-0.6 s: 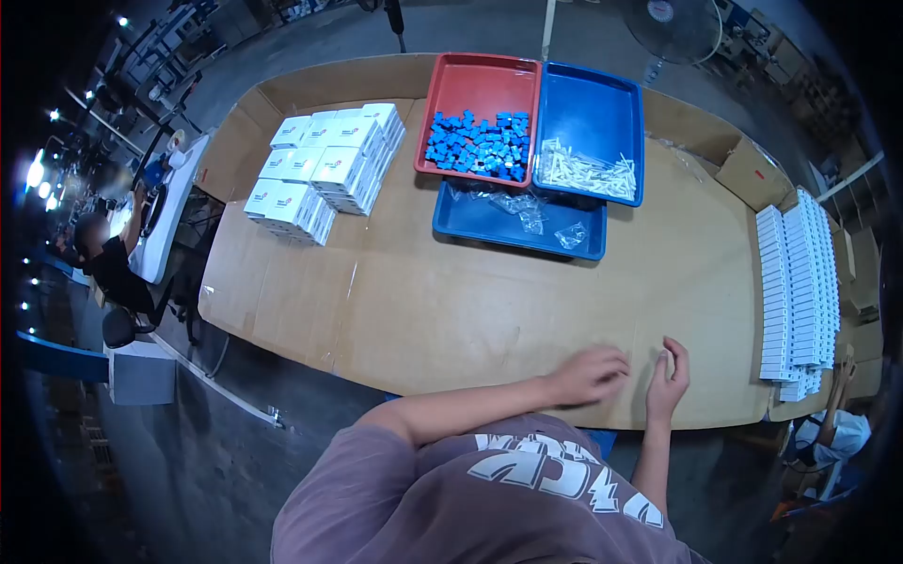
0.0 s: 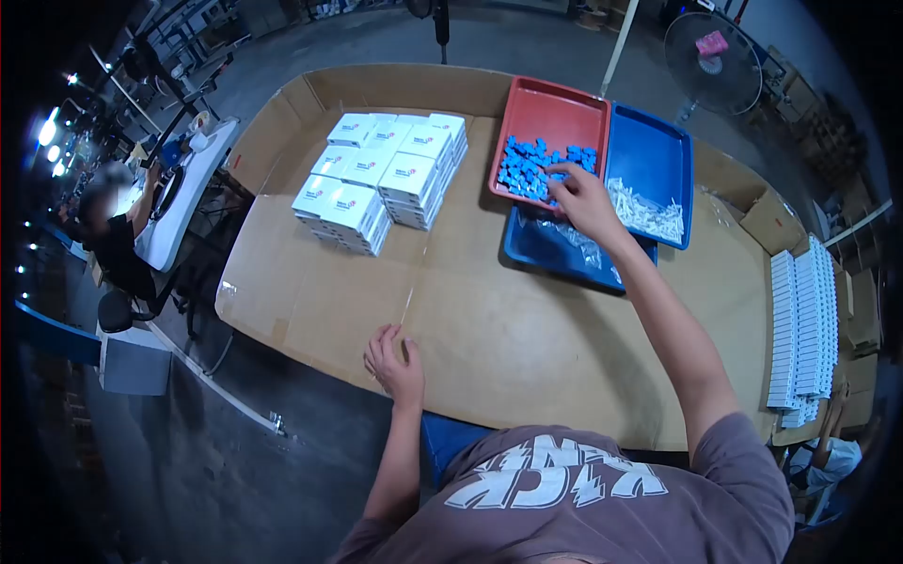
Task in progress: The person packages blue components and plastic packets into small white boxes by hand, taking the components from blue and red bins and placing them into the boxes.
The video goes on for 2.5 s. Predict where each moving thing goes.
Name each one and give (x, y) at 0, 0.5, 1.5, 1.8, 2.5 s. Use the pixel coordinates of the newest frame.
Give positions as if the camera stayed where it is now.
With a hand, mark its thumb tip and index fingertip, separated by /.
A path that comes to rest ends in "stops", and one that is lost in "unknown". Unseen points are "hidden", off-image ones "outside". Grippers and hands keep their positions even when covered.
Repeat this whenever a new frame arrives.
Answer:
small white box: (447, 124) (442, 121) (468, 81) (553, 154) (591, 364)
left hand: (407, 342)/(399, 331) (400, 343)/(391, 332) (404, 342)/(397, 334) (405, 344)/(398, 336) (578, 344)/(598, 348)
right hand: (549, 184)/(547, 174) (446, 121)/(472, 125) (478, 86)/(486, 72) (573, 153)/(574, 132) (600, 376)/(607, 336)

